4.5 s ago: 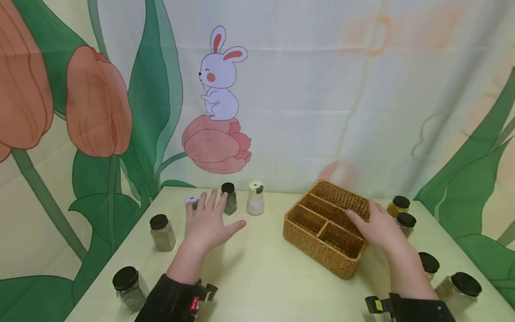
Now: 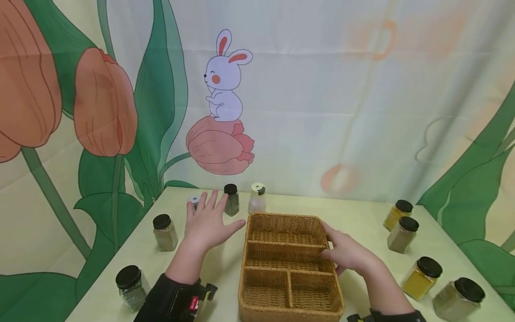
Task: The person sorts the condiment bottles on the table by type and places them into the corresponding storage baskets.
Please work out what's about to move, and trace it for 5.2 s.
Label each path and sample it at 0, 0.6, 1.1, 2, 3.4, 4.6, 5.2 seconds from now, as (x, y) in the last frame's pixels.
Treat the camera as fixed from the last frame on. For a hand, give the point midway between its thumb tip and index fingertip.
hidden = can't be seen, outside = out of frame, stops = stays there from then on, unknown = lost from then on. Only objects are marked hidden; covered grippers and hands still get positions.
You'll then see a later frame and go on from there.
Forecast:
shaker with cream lid: (257, 199) (257, 199) (257, 199) (259, 199) (257, 200) (261, 181) (277, 199)
left hand: (236, 205) (240, 201) (252, 186) (264, 185) (262, 188) (266, 167) (284, 184)

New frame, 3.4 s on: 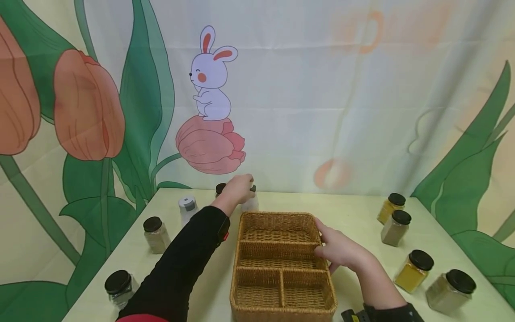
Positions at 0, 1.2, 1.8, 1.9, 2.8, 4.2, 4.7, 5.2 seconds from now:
shaker with cream lid: (249, 199) (250, 180) (267, 197) (270, 200) (282, 221) (280, 227) stops
left hand: (254, 186) (256, 166) (273, 182) (276, 185) (287, 208) (285, 217) stops

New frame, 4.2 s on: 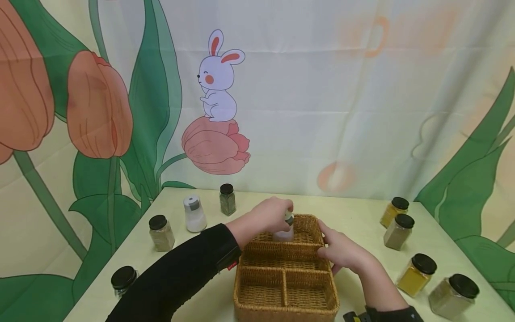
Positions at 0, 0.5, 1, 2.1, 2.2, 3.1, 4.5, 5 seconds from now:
shaker with cream lid: (284, 228) (284, 229) (286, 229) (295, 229) stops
left hand: (289, 218) (289, 218) (292, 219) (299, 219) (299, 220) (290, 195) (212, 195) (203, 205)

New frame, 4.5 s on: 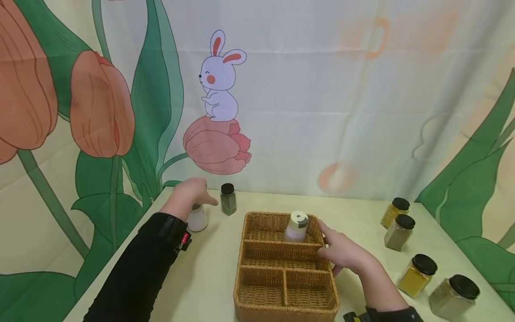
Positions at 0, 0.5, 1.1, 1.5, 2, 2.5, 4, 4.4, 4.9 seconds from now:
shaker with pale blue lid: (196, 216) (196, 216) (196, 216) (197, 215) (202, 205) (207, 194) (249, 198) (258, 206) (263, 216)
left hand: (213, 195) (204, 205) (201, 204) (202, 204) (208, 195) (212, 184) (254, 187) (264, 196) (268, 206)

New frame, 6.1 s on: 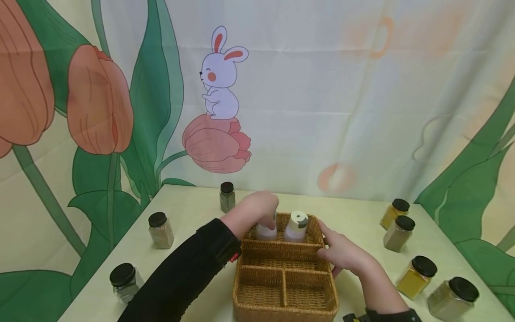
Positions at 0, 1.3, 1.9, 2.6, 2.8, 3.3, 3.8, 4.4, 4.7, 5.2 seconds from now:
left hand: (270, 220) (270, 224) (270, 224) (270, 220) (270, 219) (266, 209) (242, 202) (206, 203) (190, 212) (174, 221)

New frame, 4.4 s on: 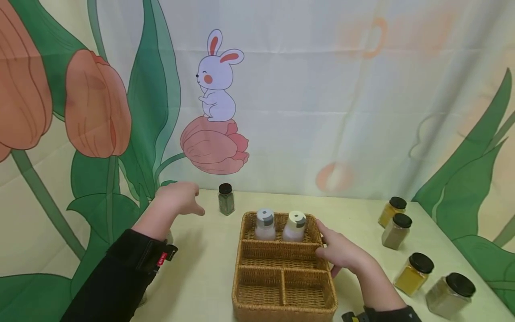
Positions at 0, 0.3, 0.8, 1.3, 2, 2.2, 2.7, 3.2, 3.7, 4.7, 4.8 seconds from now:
black-lidded jar of brown spice: (159, 231) (159, 231) (159, 231) (163, 234) (174, 222) (179, 215) (201, 206) (200, 203) (222, 206) (260, 236) (260, 238)
left hand: (204, 204) (189, 213) (173, 223) (165, 222) (176, 213) (181, 208) (202, 199) (205, 196) (227, 197) (265, 227) (266, 229)

